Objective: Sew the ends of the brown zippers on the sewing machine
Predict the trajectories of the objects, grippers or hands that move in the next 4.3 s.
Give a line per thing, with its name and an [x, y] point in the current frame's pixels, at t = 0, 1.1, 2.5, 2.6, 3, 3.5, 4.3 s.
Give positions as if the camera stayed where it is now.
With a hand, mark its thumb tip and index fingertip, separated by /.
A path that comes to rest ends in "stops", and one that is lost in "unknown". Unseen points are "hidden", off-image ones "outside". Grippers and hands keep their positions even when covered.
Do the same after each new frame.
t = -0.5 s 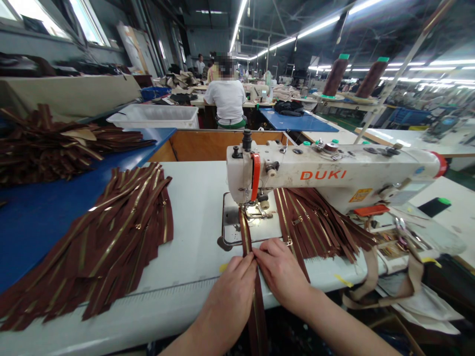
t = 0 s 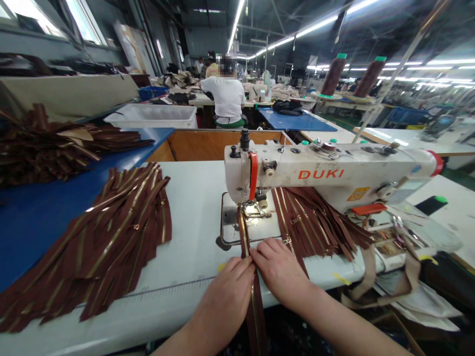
brown zipper with gold teeth: [252, 277] [249, 275] [248, 266] [247, 261] [244, 242] [243, 239] [212, 257]
left hand: [251, 277]/[263, 275] [243, 257]/[251, 254] [242, 244]/[248, 240] [242, 240]/[247, 235] [240, 232]/[245, 226] [244, 233]/[246, 225] [190, 290]/[208, 280]
right hand: [255, 262]/[249, 256] [255, 263]/[252, 262] [253, 248]/[250, 246] [252, 244]/[250, 242] [249, 230]/[247, 228] [249, 230]/[247, 227] [241, 273]/[226, 269]

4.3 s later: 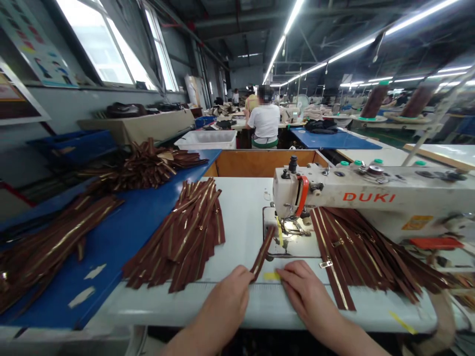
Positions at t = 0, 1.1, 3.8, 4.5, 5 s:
brown zipper with gold teeth: [259, 261] [189, 218] hidden hidden hidden
brown zipper with gold teeth: [326, 254] [322, 243] [273, 266] [272, 241] [275, 242]
left hand: [243, 286]/[255, 281] [238, 254]/[239, 234] [271, 245]/[271, 254] [267, 210]/[267, 208] [276, 252]/[280, 240]
right hand: [286, 281]/[272, 274] [344, 291]/[325, 266] [284, 280]/[278, 296] [280, 249]/[281, 255] [281, 248]/[282, 255]

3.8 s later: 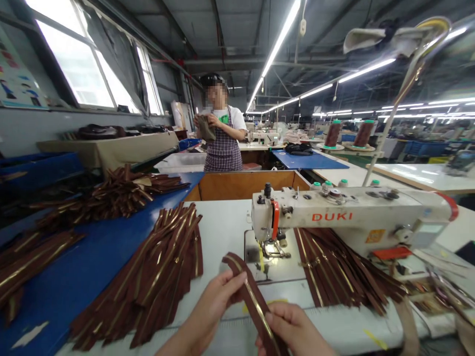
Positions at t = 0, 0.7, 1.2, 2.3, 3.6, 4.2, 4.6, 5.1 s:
brown zipper with gold teeth: [254, 300] [256, 271] [258, 271] [255, 269] [254, 272] [255, 267] [261, 263] [261, 264]
left hand: [251, 276]/[252, 286] [249, 237]/[249, 235] [259, 283]/[264, 269] [258, 231]/[255, 225] outside [256, 276]/[259, 261] [259, 267]/[262, 255] [261, 271]/[263, 258]
right hand: [263, 315]/[259, 336] [263, 279]/[265, 286] [264, 278]/[265, 286] [268, 284]/[265, 287] [267, 287]/[265, 292] [273, 287]/[264, 287] [275, 291]/[268, 291] [270, 270]/[264, 271]

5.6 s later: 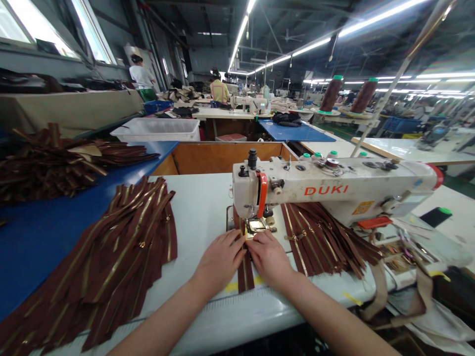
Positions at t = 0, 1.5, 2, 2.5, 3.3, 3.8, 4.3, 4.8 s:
brown zipper with gold teeth: [244, 240] [245, 235] [245, 236] [249, 233] stops
left hand: [242, 248]/[247, 239] [247, 245]/[248, 236] [247, 246]/[250, 237] [251, 246]/[253, 236] stops

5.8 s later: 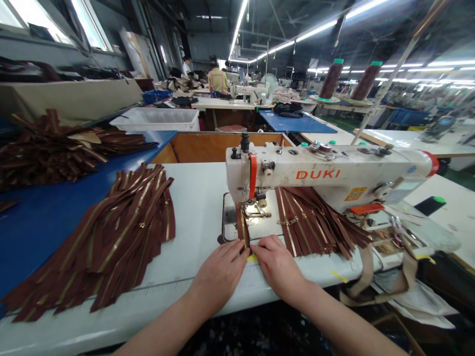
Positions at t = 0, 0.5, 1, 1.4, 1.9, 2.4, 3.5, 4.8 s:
brown zipper with gold teeth: [242, 218] [242, 218] [242, 217] [243, 216] [242, 216] [242, 215] [242, 215] [240, 206]
left hand: [242, 262]/[251, 252] [240, 265]/[251, 256] [238, 265]/[251, 255] [242, 263]/[253, 256] [243, 265]/[253, 255] [243, 266]/[252, 257] [243, 267]/[252, 258] [243, 236]/[246, 222]
right hand: [257, 254]/[250, 257] [254, 259]/[249, 259] [253, 261]/[250, 262] [258, 265]/[250, 263] [248, 236]/[246, 236] [248, 238]/[250, 241] [246, 237]/[248, 239] [248, 223]/[248, 226]

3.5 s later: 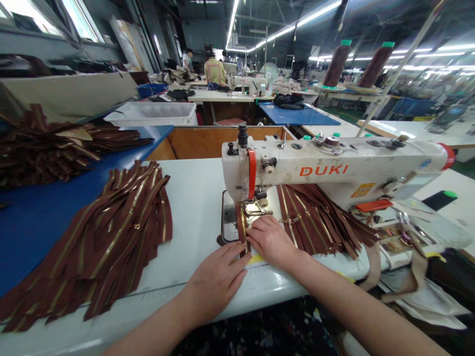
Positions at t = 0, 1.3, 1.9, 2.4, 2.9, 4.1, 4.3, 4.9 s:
brown zipper with gold teeth: [241, 215] [239, 205] [240, 205] [240, 204] [224, 228] [193, 270] [189, 268] [203, 262]
left hand: [244, 269]/[253, 259] [243, 237]/[246, 221] [242, 227]/[245, 216] [243, 220]/[245, 213] [214, 251]/[228, 243] unknown
right hand: [247, 237]/[249, 239] [248, 222]/[248, 225] [249, 222]/[249, 225] [249, 221]/[248, 224] [248, 224]/[246, 227] [221, 241]/[228, 245] [219, 239]/[225, 242] [254, 237]/[241, 233]

